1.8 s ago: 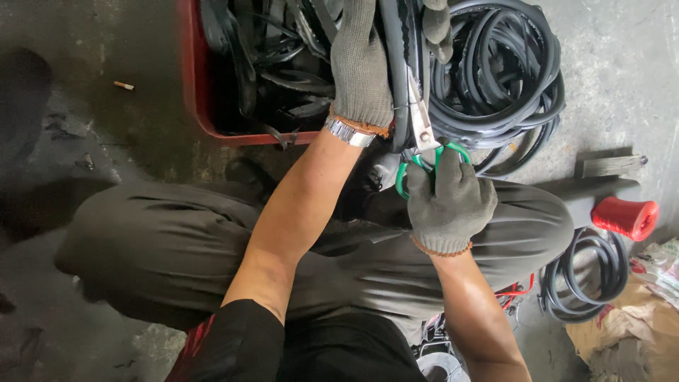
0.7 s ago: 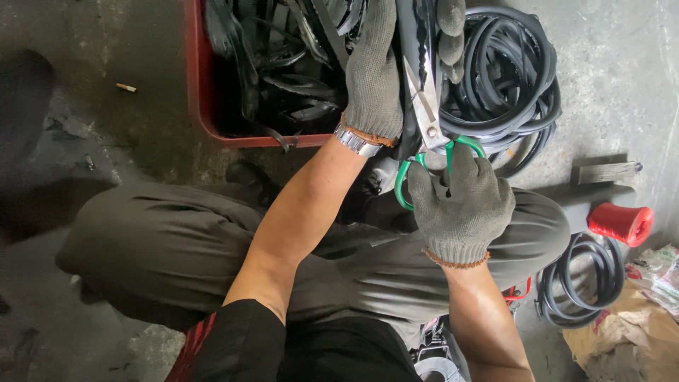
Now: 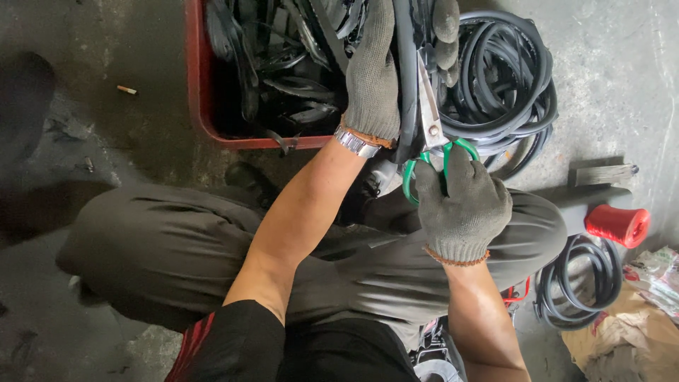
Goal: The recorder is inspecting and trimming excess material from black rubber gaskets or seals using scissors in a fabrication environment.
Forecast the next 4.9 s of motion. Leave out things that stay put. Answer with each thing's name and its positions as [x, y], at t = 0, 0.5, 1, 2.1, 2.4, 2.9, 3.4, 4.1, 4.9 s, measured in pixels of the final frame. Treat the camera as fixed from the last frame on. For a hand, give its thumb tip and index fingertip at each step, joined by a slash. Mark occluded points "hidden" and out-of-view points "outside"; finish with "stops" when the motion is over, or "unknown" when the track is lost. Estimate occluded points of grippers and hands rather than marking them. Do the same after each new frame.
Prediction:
green-handled scissors: [434, 132] [443, 135] [441, 112] [466, 121] [468, 116] [467, 99] [474, 103] [475, 111] [440, 166]
bunch of black rubber gaskets: [414, 58] [424, 57] [422, 55] [436, 62] [440, 63] [440, 63] [446, 65] [427, 62] [416, 33]
left hand: [390, 44]/[392, 9] [413, 56]/[401, 11] [404, 49]/[400, 8] [408, 31]/[447, 34] [409, 45]/[436, 37] [412, 49]/[438, 31] [419, 41]/[460, 39] [387, 6]/[430, 15] [395, 22]/outside
right hand: [417, 161]/[448, 152] [423, 166]/[467, 144] [419, 148]/[464, 132] [459, 154]/[490, 138] [453, 155]/[487, 144] [443, 144]/[488, 130] [453, 146]/[497, 131] [468, 151]/[506, 149] [427, 187]/[450, 188]

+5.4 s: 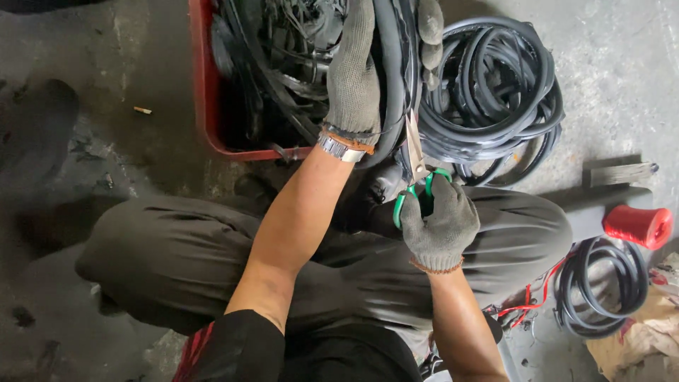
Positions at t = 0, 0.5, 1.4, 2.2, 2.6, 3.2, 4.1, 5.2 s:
green-handled scissors: [419, 170] [418, 169] [421, 160] [422, 147] [426, 144] [428, 134] [417, 145] [403, 149]
bunch of black rubber gaskets: [399, 64] [401, 64] [405, 68] [402, 71] [406, 73] [405, 77] [390, 79] [392, 66]
left hand: [371, 46]/[368, 9] [378, 47]/[376, 10] [379, 59]/[379, 14] [368, 29]/[422, 50] [384, 37]/[423, 48] [376, 37]/[428, 67] [337, 23]/[374, 16] [374, 42]/[372, 7]
right hand: [405, 191]/[427, 181] [404, 192]/[426, 179] [408, 185]/[432, 173] [410, 177]/[434, 160] [412, 174]/[437, 159] [418, 166]/[438, 155] [411, 181]/[423, 165] [388, 173]/[416, 175]

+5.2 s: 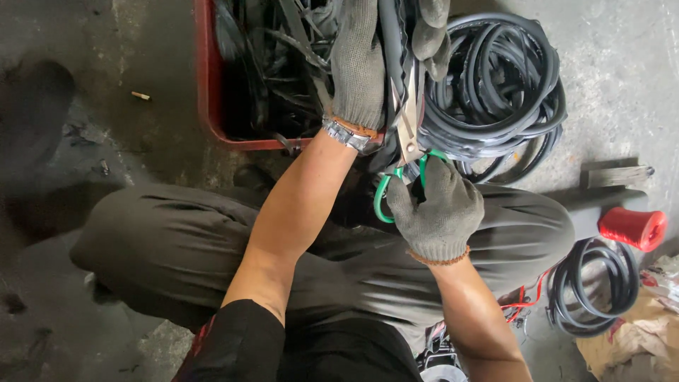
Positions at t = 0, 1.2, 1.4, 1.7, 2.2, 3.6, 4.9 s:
green-handled scissors: [410, 147] [428, 157] [428, 149] [435, 150] [436, 164] [473, 91] [482, 78]
bunch of black rubber gaskets: [399, 58] [412, 61] [414, 61] [416, 60] [423, 60] [445, 68] [374, 52]
left hand: [380, 31]/outside [387, 45]/[388, 1] [399, 49]/[394, 5] [397, 50]/[395, 6] [412, 46]/[408, 6] [412, 39]/[464, 76] [378, 14]/outside
right hand: [393, 173]/[423, 175] [409, 184]/[439, 180] [408, 176]/[443, 162] [415, 177]/[450, 171] [418, 191]/[444, 178] [458, 127]/[476, 137] [481, 118]/[506, 109]

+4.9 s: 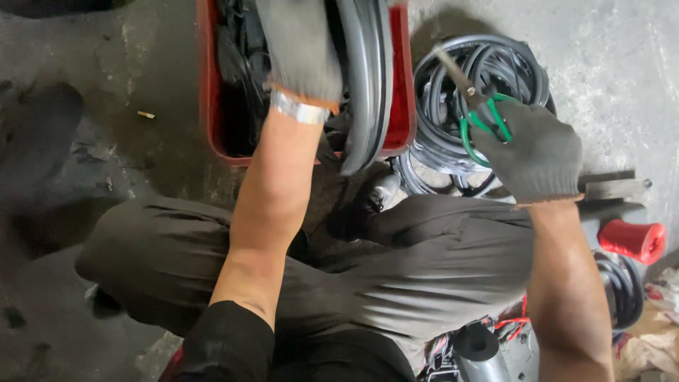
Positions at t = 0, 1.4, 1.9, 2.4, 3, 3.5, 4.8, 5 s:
green-handled scissors: [471, 93] [411, 173] [408, 168] [408, 167] [412, 150] [422, 149] [426, 143] [427, 138]
bunch of black rubber gaskets: [367, 69] [383, 84] [381, 84] [381, 86] [389, 83] [395, 81] [401, 75] [405, 75]
left hand: [370, 34]/[378, 3] [352, 45]/[357, 23] [356, 52]/[360, 31] [356, 58]/[363, 38] [368, 59]/[366, 28] [378, 59]/[378, 29] [383, 60]/[378, 27] [387, 58]/[385, 25]
right hand: [471, 132]/[495, 123] [402, 199]/[426, 183] [402, 195]/[428, 178] [399, 192]/[427, 175] [395, 179]/[430, 166] [410, 180]/[440, 167] [415, 174]/[444, 156] [414, 173]/[446, 148]

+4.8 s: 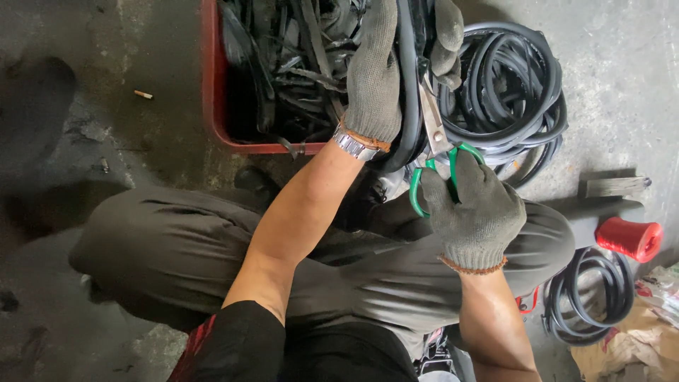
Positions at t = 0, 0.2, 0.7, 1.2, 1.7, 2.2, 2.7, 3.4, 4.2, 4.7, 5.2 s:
green-handled scissors: [439, 137] [441, 131] [449, 122] [451, 121] [488, 126] [438, 180] [442, 177] [434, 158] [447, 150] [451, 160] [456, 152]
bunch of black rubber gaskets: [415, 62] [418, 62] [429, 60] [425, 55] [419, 48] [406, 54] [404, 62] [418, 63] [420, 67] [427, 63] [432, 59]
left hand: [395, 44]/[394, 6] [399, 42]/[400, 5] [406, 55]/[414, 15] [405, 27]/outside outside outside outside/[398, 7] [378, 20]/[417, 24] [389, 29]/[405, 22] [399, 40]/[406, 17] [406, 41]/outside
right hand: [426, 170]/[458, 152] [424, 168]/[461, 144] [435, 156]/[469, 141] [448, 154]/[460, 144] [493, 158]/[474, 149] [423, 204]/[449, 190] [425, 202]/[458, 182] [410, 184]/[455, 177] [427, 178]/[467, 171] [433, 189]/[468, 177] [444, 182]/[478, 164]

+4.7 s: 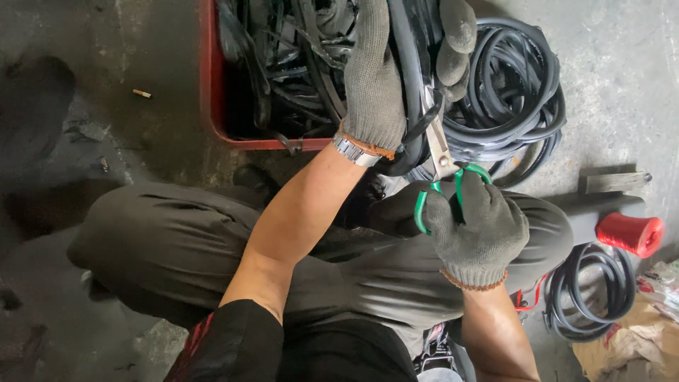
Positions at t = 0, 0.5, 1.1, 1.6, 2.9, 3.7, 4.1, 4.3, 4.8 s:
green-handled scissors: [443, 161] [448, 153] [455, 142] [453, 143] [467, 143] [477, 113] [491, 114] [579, 88] [502, 84]
bunch of black rubber gaskets: [418, 66] [424, 61] [430, 60] [436, 62] [446, 64] [455, 66] [457, 69] [464, 67] [396, 46]
left hand: [391, 43]/[397, 20] [397, 43]/[390, 1] [408, 61]/[407, 11] [436, 62]/[422, 17] [411, 34]/[457, 41] [421, 35]/[467, 46] [440, 38]/[480, 63] [437, 38]/[480, 57] outside
right hand: [426, 190]/[460, 178] [437, 183]/[470, 164] [438, 175]/[472, 163] [438, 174]/[472, 160] [455, 180]/[486, 180] [452, 161]/[493, 149] [478, 160]/[516, 163] [544, 119]/[542, 121] [500, 135]/[531, 122]

